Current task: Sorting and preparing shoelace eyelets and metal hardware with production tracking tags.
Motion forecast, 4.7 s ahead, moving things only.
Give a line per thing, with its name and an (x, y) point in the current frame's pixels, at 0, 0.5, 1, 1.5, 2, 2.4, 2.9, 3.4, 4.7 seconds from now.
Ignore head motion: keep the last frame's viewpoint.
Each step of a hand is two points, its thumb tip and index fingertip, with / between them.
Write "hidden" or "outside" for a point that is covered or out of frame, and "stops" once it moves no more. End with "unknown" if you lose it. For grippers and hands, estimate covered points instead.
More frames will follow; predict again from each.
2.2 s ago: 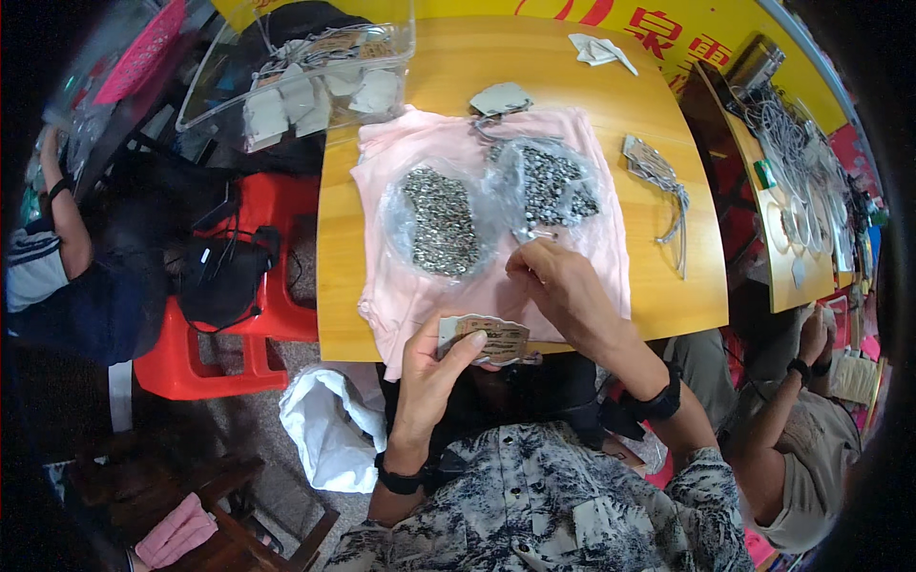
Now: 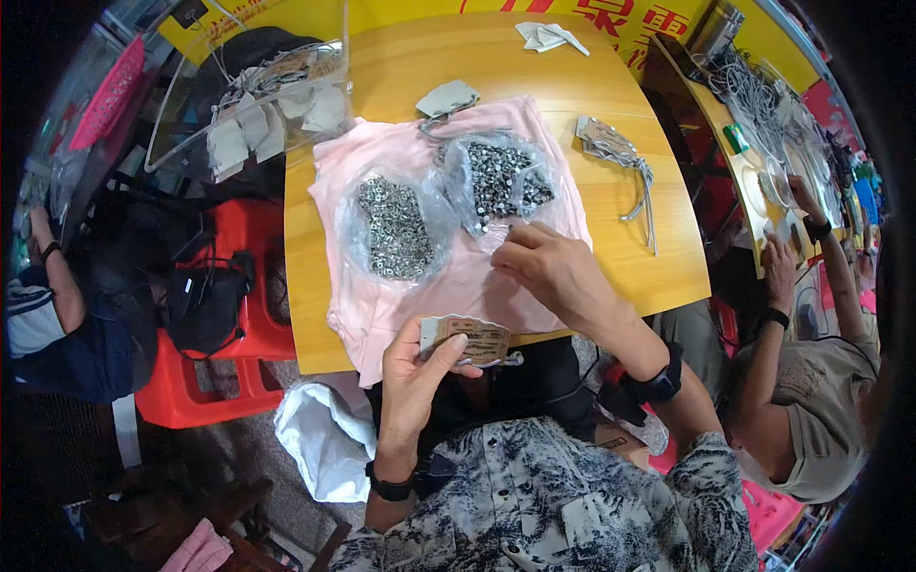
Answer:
bundle of brown printed tags with grey cords: (468, 342) (472, 340) (484, 347) (478, 346) (480, 346) (481, 347) (485, 322) (489, 290) (492, 291)
left hand: (460, 337)/(459, 323) (447, 327)/(456, 323) (459, 330)/(468, 330) (460, 329)/(467, 330) (456, 327)/(458, 324) (456, 329)/(458, 322) (450, 318)/(449, 304) (496, 324)/(504, 297) (493, 334)/(518, 301)
right hand: (513, 274)/(512, 265) (512, 275)/(510, 258) (470, 315)/(470, 317) (474, 309)/(470, 321) (473, 318)/(466, 322) (475, 320)/(466, 322) (524, 306)/(518, 312) (521, 279)/(527, 280) (524, 233)/(522, 229)

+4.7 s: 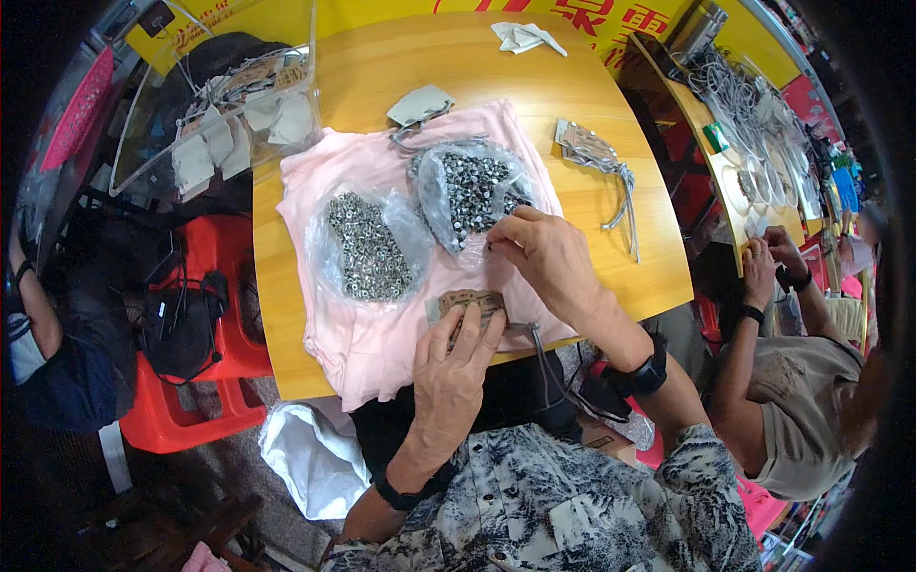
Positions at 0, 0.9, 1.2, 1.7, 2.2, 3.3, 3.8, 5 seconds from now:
right hand: (503, 245)/(501, 241) (518, 276)/(525, 266) (535, 286)/(537, 278) (532, 289)/(532, 281) (517, 306)/(514, 298) (513, 303)/(520, 298) (498, 255)/(499, 249) (488, 292)/(486, 284)

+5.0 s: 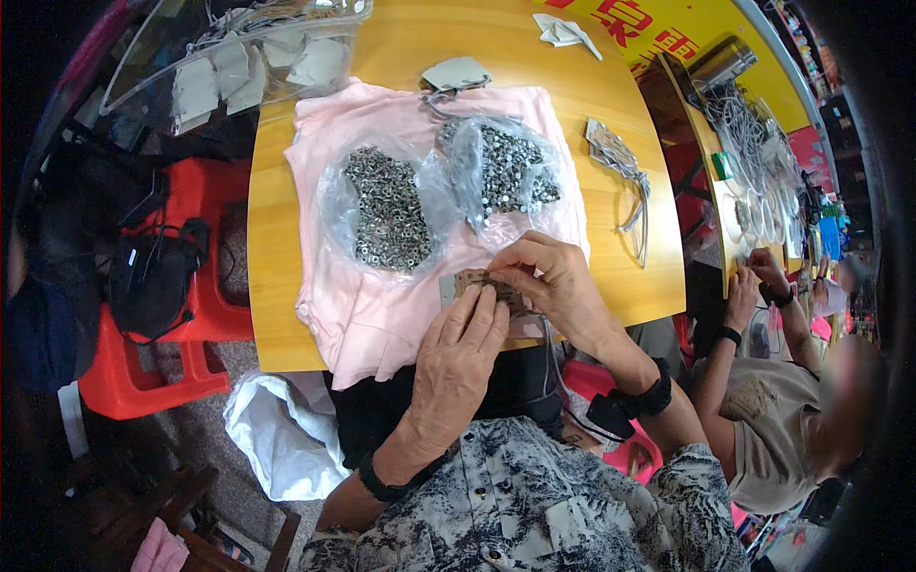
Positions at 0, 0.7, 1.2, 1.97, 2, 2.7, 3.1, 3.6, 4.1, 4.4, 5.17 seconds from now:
bundle of brown printed tags with grey cords: (487, 289) (489, 291) (483, 289) (486, 288) (486, 288) (490, 289) (492, 292) (497, 297) (499, 299) (498, 294) (606, 213)
left hand: (490, 343)/(499, 305) (491, 349)/(502, 313) (478, 343)/(497, 305) (478, 341)/(494, 306) (477, 341)/(493, 307) (477, 342)/(487, 306) (477, 347)/(483, 310) (477, 351)/(488, 312) (479, 350)/(491, 308) (477, 343)/(489, 304) (435, 322)/(444, 298)
right hand: (502, 276)/(500, 268) (497, 274)/(511, 276) (503, 229)/(505, 223) (497, 223)/(500, 218) (498, 223)/(500, 218) (502, 251)/(505, 245) (476, 276)/(476, 270) (472, 274)/(474, 266) (467, 274)/(480, 271) (483, 274)/(495, 265) (646, 241)/(651, 235)

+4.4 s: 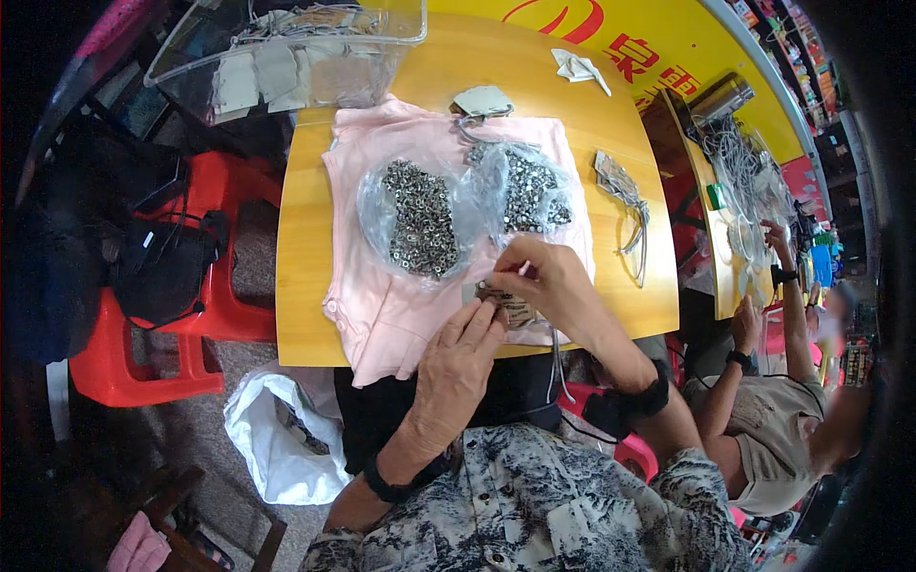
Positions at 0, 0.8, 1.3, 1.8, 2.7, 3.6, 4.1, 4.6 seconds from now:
bundle of brown printed tags with grey cords: (508, 305) (609, 233) (607, 180) (615, 175) stops
bundle of brown printed tags with grey cords: (482, 102) (482, 102) (482, 102) (470, 105) (524, 292) (479, 352) (472, 351) (468, 355)
left hand: (488, 349)/(500, 313) (452, 326)/(462, 304) (461, 324)/(470, 307) (475, 323)/(481, 307) (520, 355)/(513, 291) (469, 365)/(459, 330) (463, 358)/(460, 327) (460, 355)/(455, 334)
right hand: (497, 285)/(507, 277) (642, 259)/(647, 253) (634, 195)/(643, 190) (449, 134)/(480, 125) (613, 330)/(589, 309) (518, 352)/(516, 350) (510, 352)/(511, 356) (505, 352)/(507, 356)

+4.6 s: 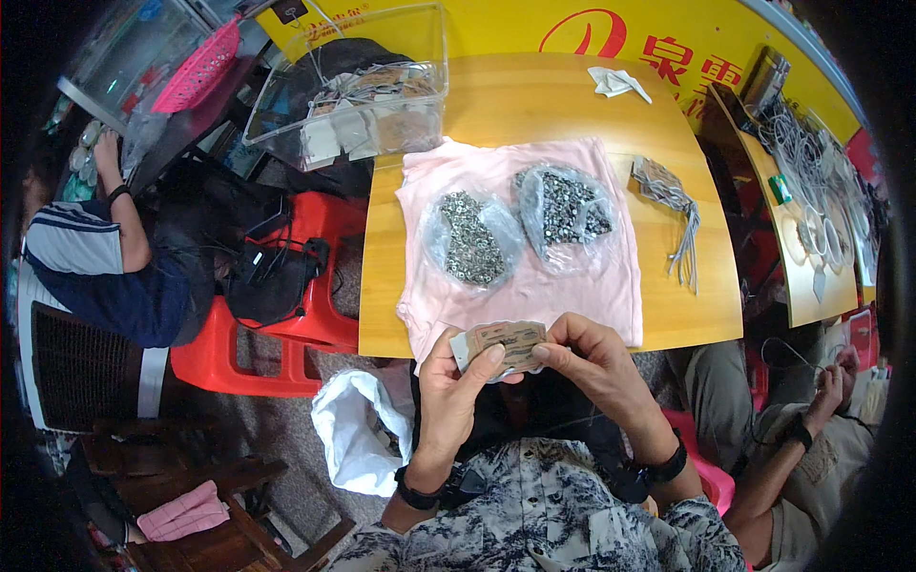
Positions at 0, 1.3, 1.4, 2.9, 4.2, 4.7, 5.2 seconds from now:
bundle of brown printed tags with grey cords: (502, 347) (492, 350) (490, 349) (493, 343) (475, 336) (491, 344) (496, 344)
right hand: (539, 349)/(545, 355) (526, 368)/(531, 356) (526, 372)/(530, 353) (531, 341)/(535, 350) (498, 256)/(498, 253) (550, 299)/(550, 288) (549, 297)/(551, 290)

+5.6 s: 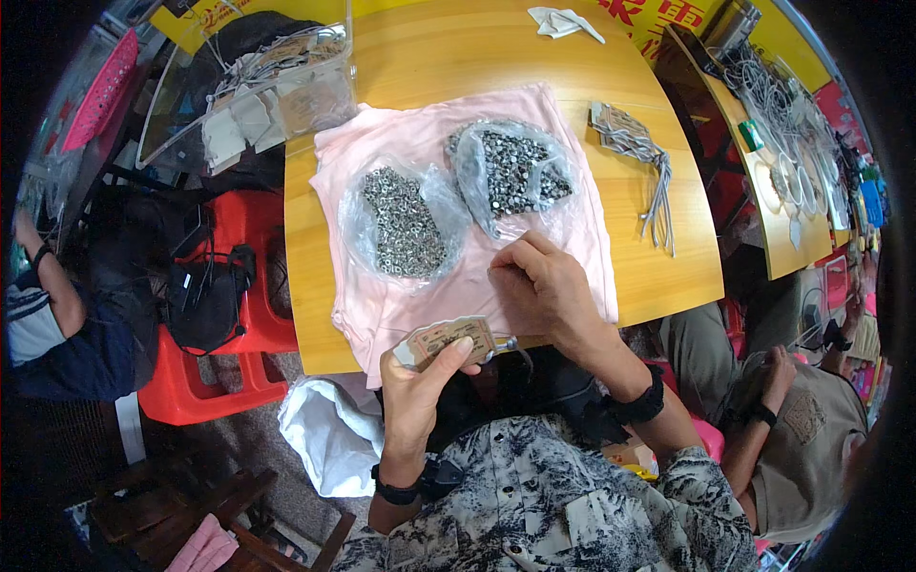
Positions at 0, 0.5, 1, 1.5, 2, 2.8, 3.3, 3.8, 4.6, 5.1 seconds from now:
bundle of brown printed tags with grey cords: (448, 343) (444, 341) (438, 338) (438, 337) (444, 337) (435, 326) (410, 345) (428, 346) (438, 336) (443, 336)
left hand: (462, 341)/(466, 328) (460, 340)/(461, 324) (451, 336)/(450, 320) (452, 334)/(451, 317) (458, 332)/(457, 317) (447, 323)/(444, 307) (417, 342)/(405, 319) (440, 345)/(437, 327) (452, 333)/(451, 318) (458, 332)/(455, 317)
right hand: (503, 272)/(506, 267) (496, 272)/(497, 263) (481, 317)/(478, 318) (482, 320)/(478, 323) (486, 319)/(479, 325) (487, 308)/(480, 317) (490, 315)/(497, 307) (486, 309)/(493, 302) (484, 318)/(477, 326) (487, 317)/(480, 327)

